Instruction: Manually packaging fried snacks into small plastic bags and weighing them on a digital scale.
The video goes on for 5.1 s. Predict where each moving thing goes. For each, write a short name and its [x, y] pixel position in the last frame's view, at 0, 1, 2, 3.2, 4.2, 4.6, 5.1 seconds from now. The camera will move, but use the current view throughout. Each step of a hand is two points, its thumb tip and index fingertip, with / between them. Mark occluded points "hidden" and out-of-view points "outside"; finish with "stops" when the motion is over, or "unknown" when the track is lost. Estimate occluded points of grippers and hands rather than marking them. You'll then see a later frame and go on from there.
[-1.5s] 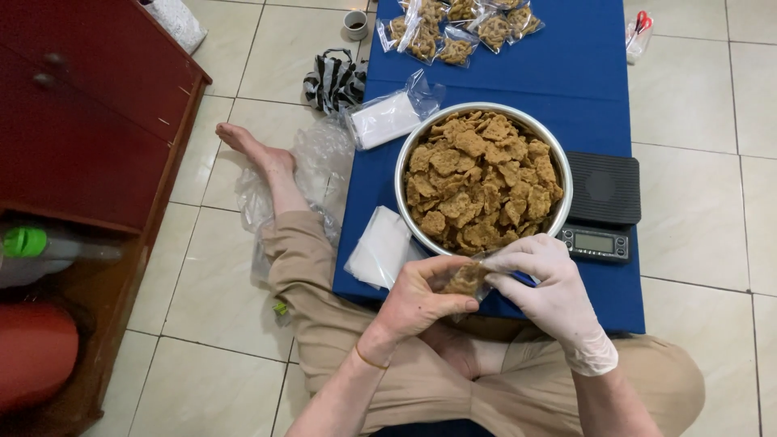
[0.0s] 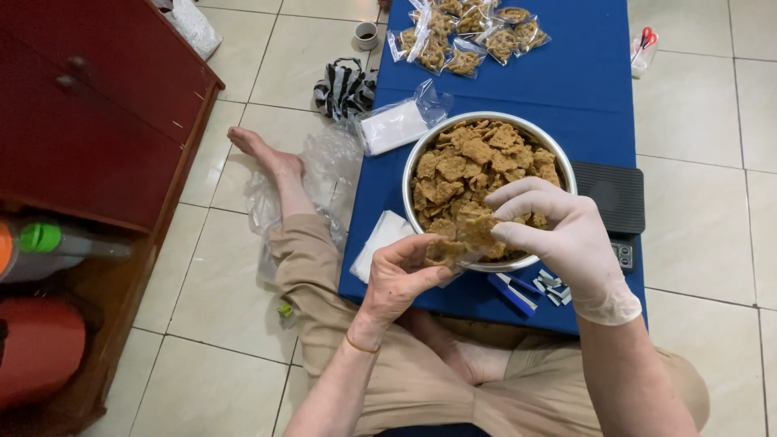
small clear plastic bag of fried chips: [447, 254] [469, 249] [476, 260] [421, 235] [474, 251] [477, 262] [475, 273]
left hand: [455, 276]/[445, 239] [468, 265]/[459, 230] [480, 282]/[477, 247] [426, 245]/[415, 220] [466, 268]/[467, 240] [473, 283]/[478, 252] [480, 299]/[486, 259]
right hand: [491, 236]/[495, 225] [491, 262]/[485, 248] [493, 258]/[494, 257] [535, 215]/[519, 196] [521, 258]/[514, 245] [506, 255]/[502, 250] [500, 271]/[493, 255]

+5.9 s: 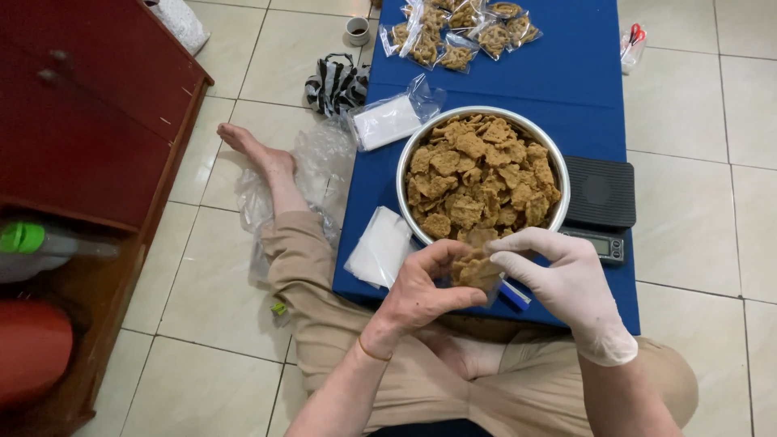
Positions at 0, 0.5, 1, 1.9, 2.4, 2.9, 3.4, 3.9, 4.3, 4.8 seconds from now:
small clear plastic bag of fried chips: [476, 269] [472, 279] [480, 297] [477, 312] [437, 301] [443, 301] [449, 307] [462, 316] [497, 344] [641, 251]
left hand: [488, 303]/[477, 256] [456, 235]/[464, 240] [503, 283]/[495, 271] [500, 321]/[505, 300] [454, 307]/[455, 286] [461, 306]/[460, 286] [469, 314]/[468, 292] [482, 325]/[482, 302] [522, 358]/[521, 337] [416, 350]/[417, 316]
right hand: [491, 261]/[492, 249] [491, 258]/[493, 251] [509, 292]/[505, 256] [585, 295]/[575, 274] [624, 272]/[624, 253] [625, 269]/[621, 250] [626, 267]/[619, 250] [619, 275]/[622, 253] [540, 348]/[535, 332] [699, 255]/[698, 249]

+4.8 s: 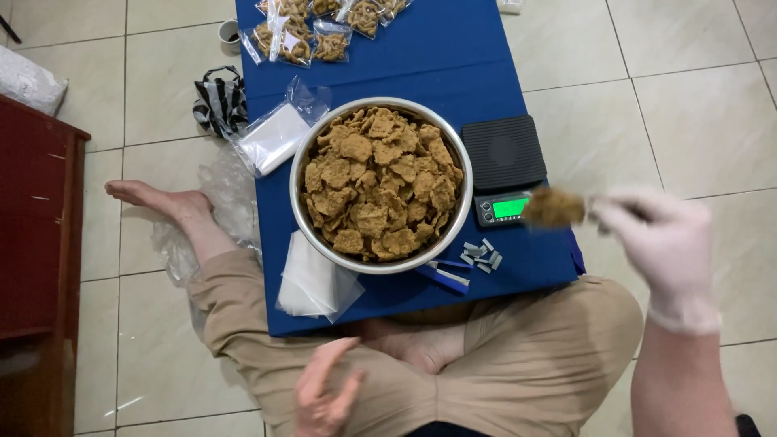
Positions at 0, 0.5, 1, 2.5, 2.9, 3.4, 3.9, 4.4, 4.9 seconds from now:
small clear plastic bag of fried chips: [554, 209] [530, 142] [511, 147] stops
left hand: [362, 376]/[354, 342] [314, 397]/[279, 375] [302, 390]/[262, 369] [277, 347]/[231, 357] stops
right hand: [598, 207]/[596, 202] [559, 135]/[556, 132] [562, 143]/[556, 142] [563, 246]/[563, 253] [562, 244]/[565, 248] [561, 245]/[564, 248] [562, 246]/[563, 249] [562, 242]/[564, 248] [596, 196]/[587, 222]

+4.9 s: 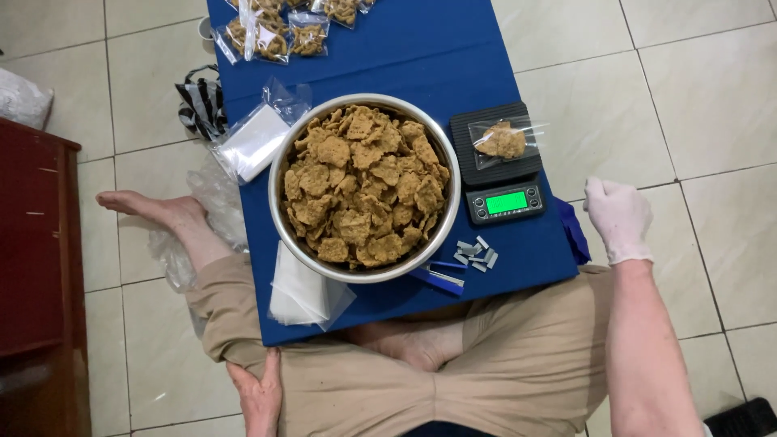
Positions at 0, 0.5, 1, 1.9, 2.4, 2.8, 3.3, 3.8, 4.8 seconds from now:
small clear plastic bag of fried chips: [503, 141] [503, 141] [503, 141] [503, 141] [503, 141] [503, 141] [503, 141] [508, 127] [371, 317]
left hand: [274, 351]/[231, 359] [275, 351]/[239, 360] [284, 342]/[236, 353] [74, 204]/[90, 201] [68, 201]/[89, 199] [73, 201]/[95, 198] [87, 210]/[103, 203] [73, 201]/[96, 206] [383, 349]/[385, 314]
right hand: [595, 182]/[586, 209] [593, 193]/[588, 193] [588, 199]/[580, 199] [580, 199]/[573, 208] [581, 199]/[576, 207] [602, 164]/[592, 167] [556, 118]/[561, 119] [545, 125]/[550, 114] [435, 344]/[382, 293]

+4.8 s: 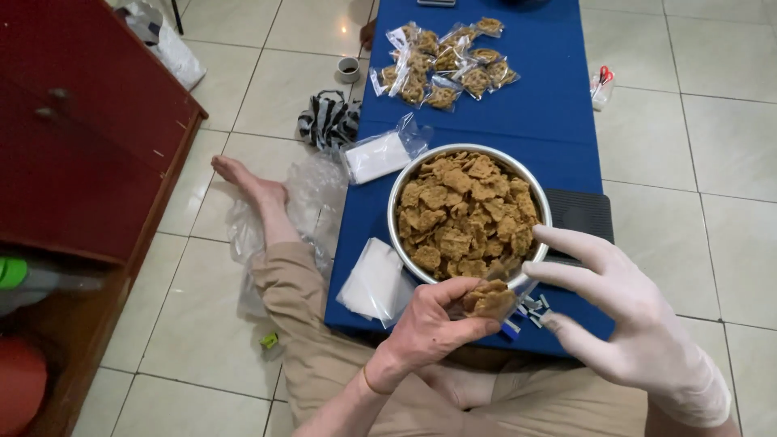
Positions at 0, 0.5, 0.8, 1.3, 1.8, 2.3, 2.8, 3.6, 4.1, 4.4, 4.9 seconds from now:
small clear plastic bag of fried chips: [490, 300] [472, 350] [422, 330] [405, 332] [400, 326] [397, 328] [398, 333] [396, 335] stops
left hand: [490, 330]/[497, 304] [478, 377]/[478, 345] [438, 353]/[429, 322] [412, 352]/[407, 317] [407, 344]/[405, 312] [407, 346]/[403, 314] [408, 350]/[406, 317] [406, 355]/[402, 322] stops
right hand: [555, 326]/[531, 272] [535, 352]/[521, 321] [539, 263]/[534, 243] [477, 210]/[471, 203] [474, 232]/[484, 229] [481, 194]/[484, 188] [477, 236]/[479, 226] [496, 219]/[493, 213] [456, 263]/[438, 244] [482, 227]/[459, 213] [479, 239]/[453, 225]

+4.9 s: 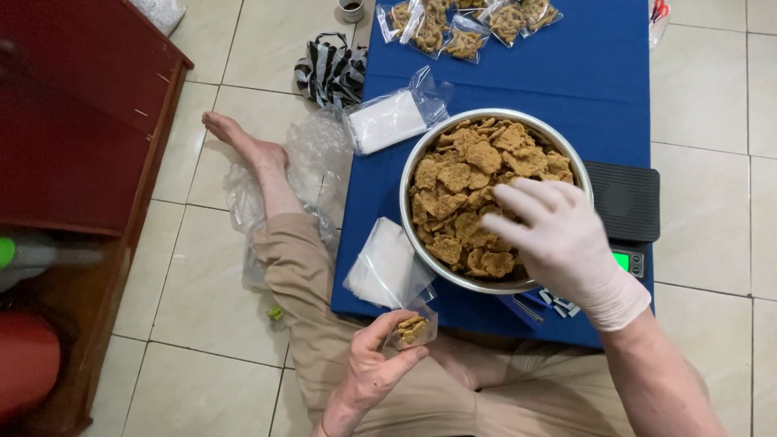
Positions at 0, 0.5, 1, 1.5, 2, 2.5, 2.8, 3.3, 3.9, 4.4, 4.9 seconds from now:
small clear plastic bag of fried chips: [412, 329] [412, 329] [410, 330] [414, 329] [414, 327] [416, 329] [424, 324] [459, 303] [461, 313] [485, 313] [485, 299]
left hand: [422, 355]/[417, 319] [423, 357]/[416, 319] [422, 356]/[416, 318] [427, 355]/[420, 317] [426, 354]/[420, 316] [426, 355]/[421, 317] [433, 350]/[428, 313] [461, 323]/[461, 282] [484, 323]/[481, 293] [492, 323]/[492, 298] [493, 334]/[493, 293]
right hand: [518, 229]/[489, 213] [511, 218]/[500, 206] [510, 249]/[516, 238] [538, 238]/[538, 232] [519, 234]/[518, 225] [511, 237]/[513, 235] [510, 241]/[502, 235] [517, 312]/[494, 297] [479, 316]/[464, 312] [488, 351]/[479, 310] [547, 324]/[541, 275]

